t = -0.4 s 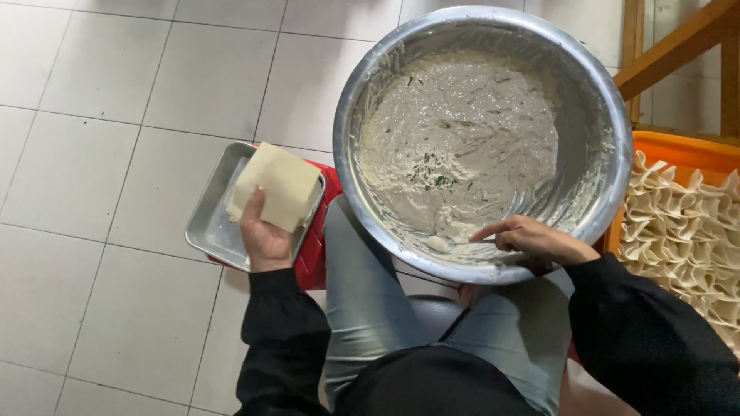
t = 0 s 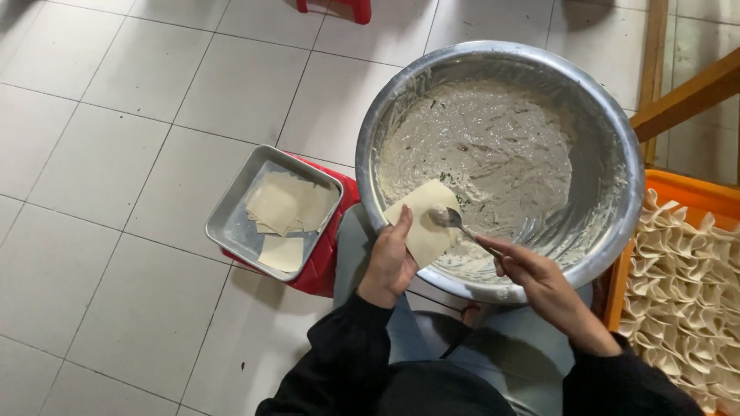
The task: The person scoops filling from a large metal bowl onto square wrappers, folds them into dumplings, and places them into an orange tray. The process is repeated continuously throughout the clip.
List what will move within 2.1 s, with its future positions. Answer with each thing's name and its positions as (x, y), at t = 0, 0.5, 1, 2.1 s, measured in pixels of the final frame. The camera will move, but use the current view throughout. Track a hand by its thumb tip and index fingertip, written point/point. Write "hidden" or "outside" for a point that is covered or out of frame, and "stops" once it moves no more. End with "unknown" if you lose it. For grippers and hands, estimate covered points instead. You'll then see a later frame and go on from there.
square dumpling wrapper: (425, 222) (406, 209) (450, 247) (505, 264)
left hand: (407, 207)/(426, 203) (385, 199)/(406, 194) (435, 221)/(459, 218) (497, 265)/(481, 238)
right hand: (503, 260)/(480, 237) (508, 280)/(483, 240) (480, 256)/(484, 250) (514, 286)/(527, 278)

